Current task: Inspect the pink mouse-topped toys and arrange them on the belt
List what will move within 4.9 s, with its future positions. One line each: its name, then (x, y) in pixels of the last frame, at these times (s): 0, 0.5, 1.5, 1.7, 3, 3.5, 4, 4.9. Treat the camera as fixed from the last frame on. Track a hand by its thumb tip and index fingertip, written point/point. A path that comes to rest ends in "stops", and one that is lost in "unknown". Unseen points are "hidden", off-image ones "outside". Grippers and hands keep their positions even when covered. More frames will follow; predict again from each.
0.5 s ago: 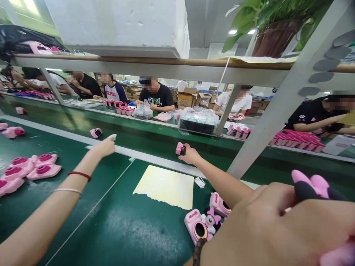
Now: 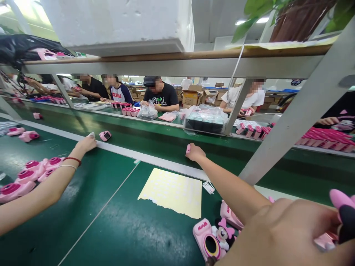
pink mouse-topped camera case: outside (339, 210) outside outside outside outside outside outside
pink toy camera: (189, 150) (192, 150) hidden hidden outside hidden outside outside

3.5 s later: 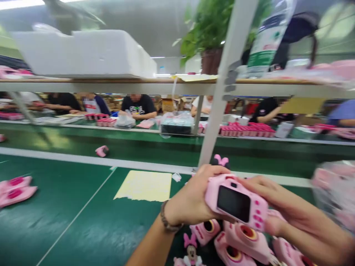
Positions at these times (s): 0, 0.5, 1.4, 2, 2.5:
pink mouse-topped camera case: (227, 191) (238, 193) (228, 172) (223, 174) (236, 184)
pink toy camera: (239, 203) (239, 202) (226, 179) (221, 178) (237, 189)
left hand: (242, 230)/(233, 174) (257, 243)/(229, 169) (241, 191)/(221, 161) (232, 194)/(219, 162) (248, 208)/(235, 170)
right hand: (263, 221)/(242, 185) (257, 226)/(253, 189) (237, 187)/(242, 173) (233, 182)/(243, 173) (255, 179)/(227, 179)

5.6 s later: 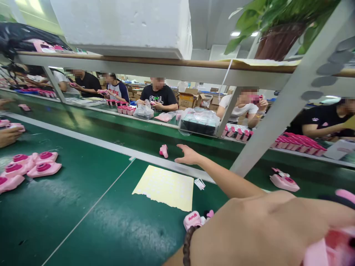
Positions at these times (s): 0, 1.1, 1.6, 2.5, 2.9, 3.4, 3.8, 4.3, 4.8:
pink mouse-topped camera case: (336, 244) (254, 174) (282, 201) (327, 234) (328, 235) (345, 231) (350, 240) (334, 228) (319, 225)
pink toy camera: (164, 151) (293, 193) (344, 228) outside outside outside outside outside outside
left hand: outside (258, 192)/(255, 161) (289, 225)/(294, 208) (309, 242)/(315, 215) (326, 251)/(332, 219) outside/(332, 213) outside/(342, 215) outside/(334, 210) outside/(326, 207)
right hand: (175, 162)/(176, 145) (292, 196)/(286, 182) (295, 212)/(310, 190) outside outside/(344, 221) outside outside outside outside

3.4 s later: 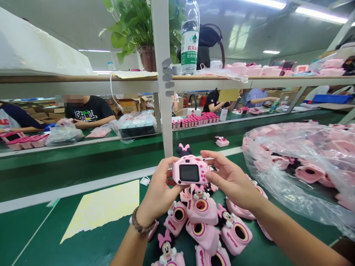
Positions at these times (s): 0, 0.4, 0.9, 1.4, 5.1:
pink mouse-topped camera case: (190, 168) (186, 173) (183, 170) (184, 171) (198, 149)
pink toy camera: (192, 173) (184, 179) (184, 176) (182, 178) hidden
left hand: (190, 182)/(182, 163) (198, 193)/(180, 163) (194, 182)/(178, 162) (192, 186)/(178, 161) unknown
right hand: (206, 173)/(201, 155) (195, 186)/(194, 168) (194, 177)/(195, 169) (194, 180)/(195, 160) (207, 155)/(208, 153)

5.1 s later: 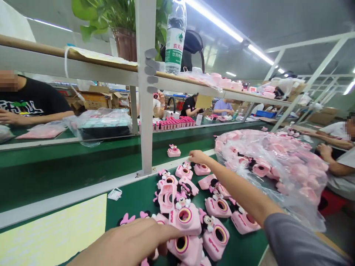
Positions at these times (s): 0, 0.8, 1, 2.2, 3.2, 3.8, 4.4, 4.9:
pink mouse-topped camera case: (167, 197) (167, 197) (167, 197) (175, 193) (160, 181) (158, 196) (167, 196) (167, 196)
right hand: (187, 158)/(188, 156) (198, 172)/(193, 163) (194, 172)/(192, 165) (200, 170)/(197, 162) stops

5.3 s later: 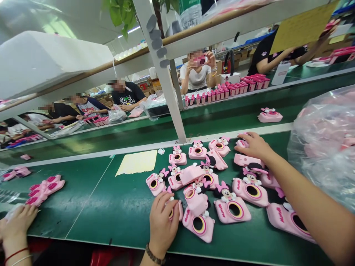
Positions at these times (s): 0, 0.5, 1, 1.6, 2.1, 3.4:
pink mouse-topped camera case: (195, 199) (195, 199) (189, 203) (171, 176) stops
pink mouse-topped camera case: (191, 174) (191, 174) (191, 174) (191, 174) (191, 174) (194, 167)
left hand: (174, 206)/(178, 203) (185, 213)/(183, 196) (198, 215)/(194, 203) (175, 187)/(174, 176) (217, 235)/(213, 209) (202, 169)/(203, 160)

